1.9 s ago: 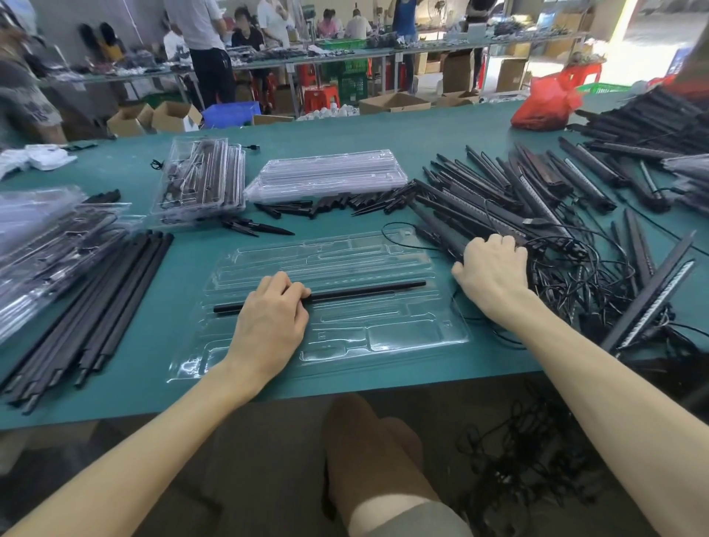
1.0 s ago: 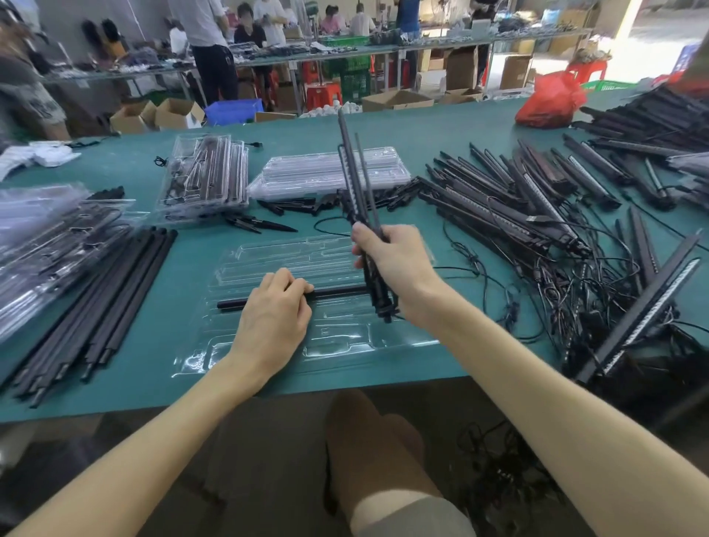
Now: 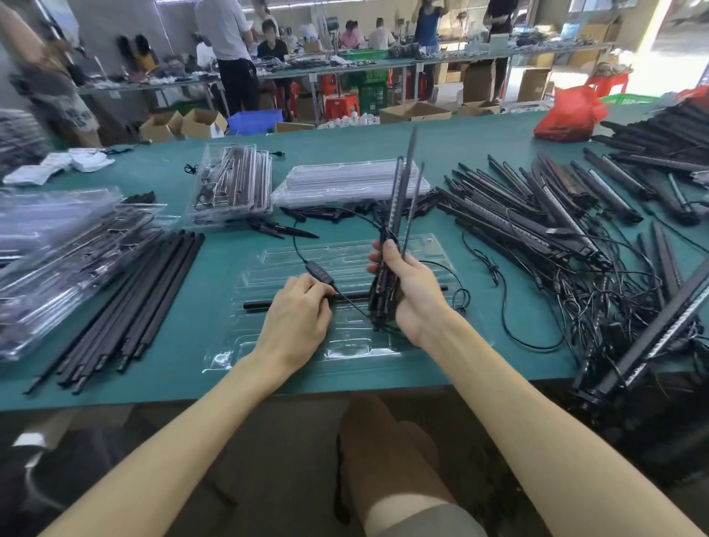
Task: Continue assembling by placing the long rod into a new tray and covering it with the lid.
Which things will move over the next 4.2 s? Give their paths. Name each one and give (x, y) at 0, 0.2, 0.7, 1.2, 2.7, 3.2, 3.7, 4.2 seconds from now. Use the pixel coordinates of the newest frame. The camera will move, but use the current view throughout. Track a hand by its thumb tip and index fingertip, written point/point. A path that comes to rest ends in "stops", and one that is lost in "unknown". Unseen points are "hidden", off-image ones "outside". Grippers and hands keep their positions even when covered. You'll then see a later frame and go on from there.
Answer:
black multi-bar LED lamp with USB cable: (393, 233) (398, 230) (389, 231) (410, 241) (458, 247) (427, 265) (399, 270) (412, 284)
left hand: (326, 298)/(332, 290) (326, 289)/(332, 289) (359, 254)/(362, 262) (278, 253)/(278, 255) (244, 243)/(223, 248) (205, 298)/(182, 291) (343, 282)/(354, 239) (377, 289)/(377, 297)
right hand: (384, 246)/(370, 248) (386, 246)/(376, 245) (376, 247)/(361, 251) (409, 248)/(388, 250) (461, 238)/(428, 236) (419, 265)/(406, 272) (389, 273)/(380, 264) (390, 286)/(395, 269)

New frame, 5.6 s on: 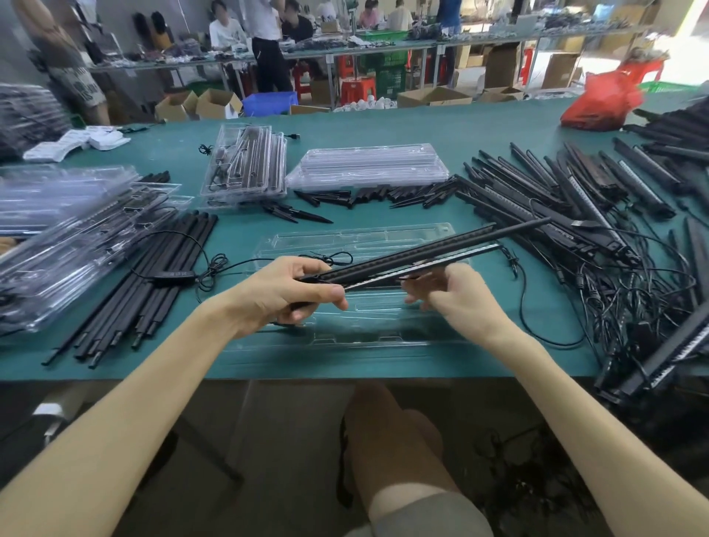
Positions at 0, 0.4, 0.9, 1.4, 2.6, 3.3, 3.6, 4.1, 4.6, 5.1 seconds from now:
black multi-bar LED lamp with USB cable: (393, 265) (370, 263) (343, 263) (322, 261) (381, 265) (382, 285) (376, 288) (382, 292) (389, 292) (391, 290)
left hand: (341, 293)/(337, 289) (309, 291)/(305, 297) (279, 298)/(275, 299) (267, 286)/(261, 291) (355, 258)/(352, 289) (332, 266)/(323, 294) (299, 260)/(298, 298) (293, 280)/(292, 295) (303, 279)/(311, 296) (304, 280)/(305, 290)
right hand: (416, 288)/(406, 293) (442, 267)/(446, 264) (440, 271)/(432, 263) (435, 289)/(431, 283) (313, 342)/(299, 322) (416, 292)/(399, 253) (414, 290)/(398, 264) (396, 293)/(407, 276) (415, 278)/(412, 282) (424, 272)/(414, 279)

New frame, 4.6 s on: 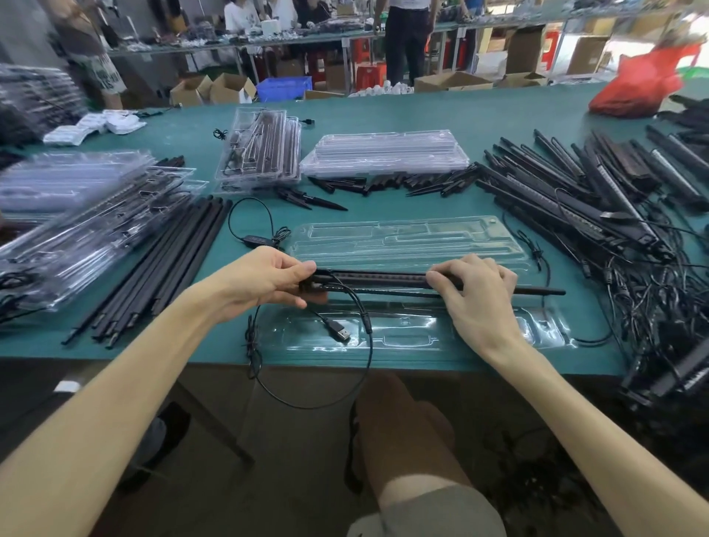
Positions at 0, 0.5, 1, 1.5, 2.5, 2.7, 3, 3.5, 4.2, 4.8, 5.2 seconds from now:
black multi-bar LED lamp with USB cable: (404, 282) (407, 281) (405, 288) (402, 294) (388, 295) (391, 296) (396, 297) (396, 295) (389, 285) (393, 274) (414, 254)
short black pointed stake: (326, 204) (326, 204) (326, 204) (326, 204) (326, 204) (326, 204) (326, 204) (326, 204) (331, 202) (360, 216) (389, 230)
left hand: (316, 267)/(324, 284) (317, 267)/(318, 278) (315, 263)/(305, 288) (325, 306)/(323, 285) (283, 311)/(294, 283) (300, 306)/(304, 283) (315, 304)/(323, 285) (316, 302)/(321, 286) (308, 207)/(331, 195) (318, 188)/(328, 178) (413, 264)/(396, 244)
right hand: (432, 268)/(428, 272) (442, 262)/(431, 269) (438, 267)/(430, 273) (435, 271)/(429, 276) (418, 288)/(424, 274) (416, 289)/(424, 272) (422, 287)/(429, 272) (431, 281)/(430, 273) (425, 280)/(429, 275) (437, 274)/(435, 274) (444, 245)/(442, 245)

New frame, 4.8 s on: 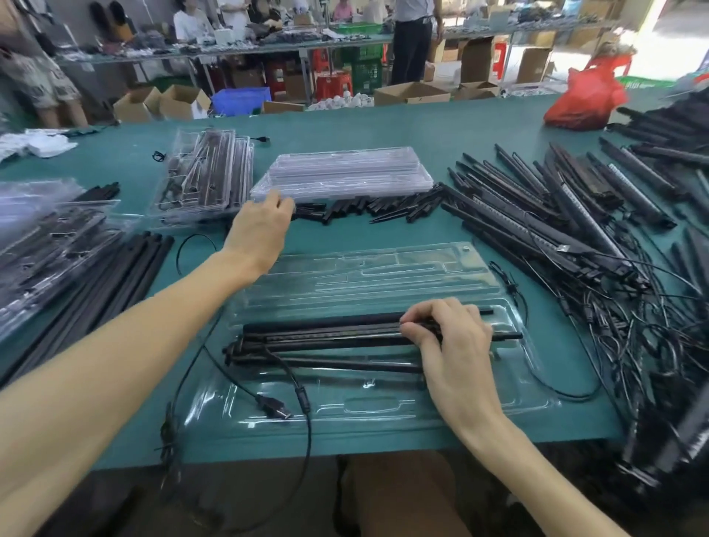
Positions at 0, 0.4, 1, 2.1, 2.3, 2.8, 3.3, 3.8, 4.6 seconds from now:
black multi-bar LED lamp with USB cable: (354, 343) (377, 326) (215, 292) (182, 319) (182, 319) (182, 319) (194, 313) (193, 294) (374, 354)
long black rod pair: (366, 319) (366, 318) (366, 318) (369, 321) (385, 320) (379, 318) (366, 318) stops
short black pointed stake: (316, 261) (348, 284) hidden (395, 324) (400, 341) (395, 344) (391, 346) (391, 346) hidden
left hand: (269, 222)/(282, 211) (379, 325)/(359, 293) (232, 285)/(215, 287) (373, 311)/(371, 306) (388, 344)/(380, 337) (386, 340)/(382, 338) (247, 281)/(249, 266) (198, 293)/(199, 279) (342, 345)/(344, 326)
right hand: (408, 325)/(405, 327) (412, 294)/(410, 295) (394, 316)/(394, 302) (443, 295)/(428, 287) (425, 299)/(419, 292) (414, 319)/(405, 299) (433, 325)/(403, 299) (435, 326)/(402, 300) (435, 296)/(417, 286)

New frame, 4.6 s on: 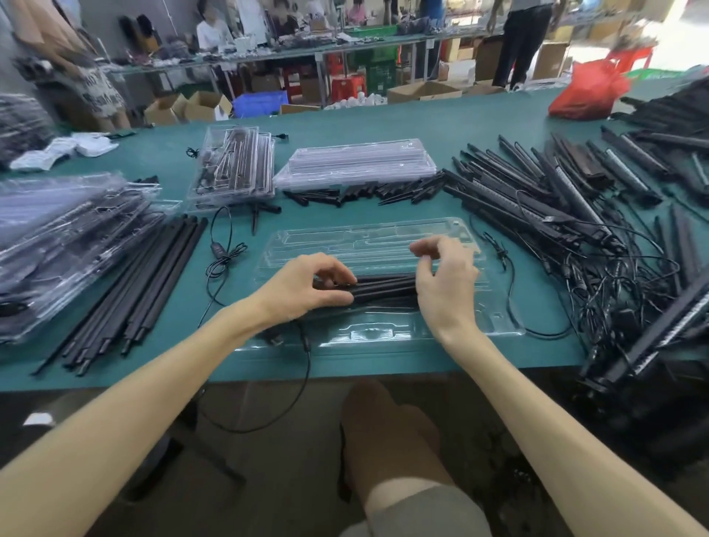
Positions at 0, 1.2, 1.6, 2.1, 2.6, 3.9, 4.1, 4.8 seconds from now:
black multi-bar LED lamp with USB cable: (374, 291) (374, 297) (371, 298) (368, 297) (351, 300) (357, 300) (362, 302) (357, 298)
left hand: (351, 298)/(353, 283) (351, 293)/(356, 287) (350, 291)/(352, 285) (354, 290)/(354, 281) (279, 312)/(292, 297) (277, 299)/(300, 285) (278, 300)/(302, 287) (263, 302)/(252, 303)
right hand: (429, 255)/(414, 247) (406, 297)/(410, 299) (429, 283)/(428, 276) (404, 305)/(412, 281) (403, 308)/(412, 284) (404, 309)/(398, 310) (421, 300)/(418, 303) (426, 290)/(423, 297)

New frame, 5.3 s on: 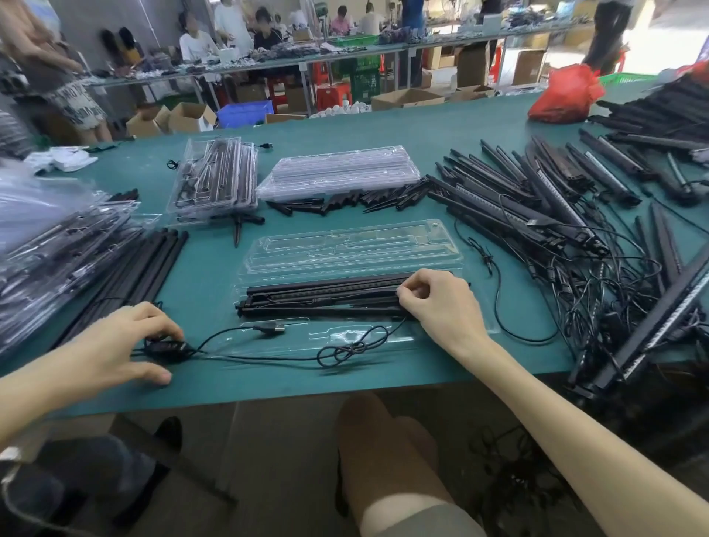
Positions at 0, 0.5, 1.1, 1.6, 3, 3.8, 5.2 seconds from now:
black multi-bar LED lamp with USB cable: (336, 299) (336, 298) (336, 301) (333, 303) (346, 290) (333, 289) (347, 289)
left hand: (161, 394)/(178, 350) (151, 318)/(168, 308) (146, 356)/(163, 345) (239, 273)/(253, 263) (335, 319)/(336, 300) (218, 300)/(205, 278) (339, 323)/(336, 314)
right hand: (402, 288)/(401, 294) (402, 288)/(402, 294) (402, 289)/(403, 294) (403, 274)/(401, 281) (385, 303)/(378, 301) (400, 308)/(388, 315) (388, 309)/(384, 308)

